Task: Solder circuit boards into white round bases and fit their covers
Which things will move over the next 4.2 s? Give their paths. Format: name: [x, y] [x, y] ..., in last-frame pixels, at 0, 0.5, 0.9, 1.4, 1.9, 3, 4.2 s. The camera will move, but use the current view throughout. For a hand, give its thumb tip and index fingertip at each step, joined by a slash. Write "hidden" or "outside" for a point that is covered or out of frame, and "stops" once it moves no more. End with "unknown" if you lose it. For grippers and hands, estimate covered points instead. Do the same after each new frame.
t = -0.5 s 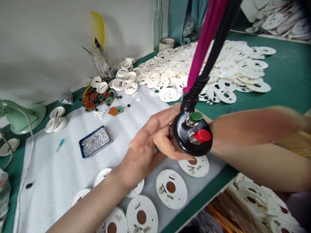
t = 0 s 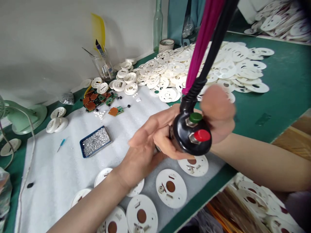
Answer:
hanging electric screwdriver: [187, 135] [150, 92] [133, 73] [93, 103] stops
white round cover: hidden hidden hidden hidden [228, 92] [200, 132] [196, 138]
white round base: [158, 146] [164, 143] [172, 138] [172, 140] [171, 139] hidden [172, 146]
left hand: [174, 147]/[174, 126] [170, 150]/[171, 135] [162, 147]/[178, 134] [173, 142]/[177, 133] [176, 141]/[175, 134] [182, 143]/[183, 144] [166, 157]/[177, 141]

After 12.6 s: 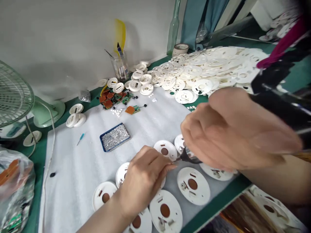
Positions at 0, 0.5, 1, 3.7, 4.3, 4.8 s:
hanging electric screwdriver: hidden hidden [200, 158] hidden [82, 181] hidden
left hand: [169, 163]/[171, 164] [133, 142]/[135, 143] [108, 133]/[112, 134] [132, 191]/[140, 191] [118, 195]/[130, 186] [122, 198]/[126, 201]

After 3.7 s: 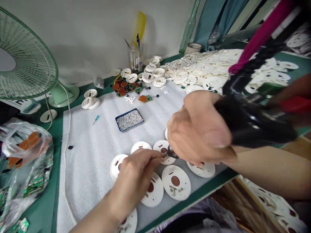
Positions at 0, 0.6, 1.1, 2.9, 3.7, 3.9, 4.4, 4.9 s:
hanging electric screwdriver: [238, 124] [136, 123] [152, 135] [238, 131] hidden hidden [75, 172] hidden
left hand: [153, 156]/[160, 157] [136, 162]/[147, 157] [143, 163]/[146, 167] [125, 119]/[128, 119] [163, 184]/[165, 189] [141, 184]/[149, 188] [108, 198]/[117, 187] [117, 196]/[124, 192]
right hand: [232, 100]/[221, 146] [135, 113]/[122, 138] [154, 95]/[135, 147] unknown

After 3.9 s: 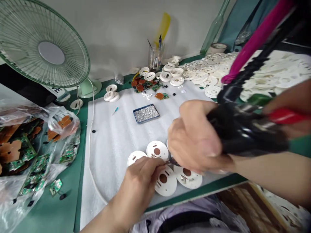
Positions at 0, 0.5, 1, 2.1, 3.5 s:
hanging electric screwdriver: [233, 131] [122, 133] [107, 149] [131, 164] [139, 190]
left hand: [158, 163]/[164, 169] [127, 173]/[135, 165] [134, 173]/[140, 171] [126, 173]/[135, 166] [131, 200]/[136, 203]
right hand: [236, 85]/[219, 149] [114, 111]/[109, 142] [89, 135]/[90, 156] [117, 144]/[103, 185] unknown

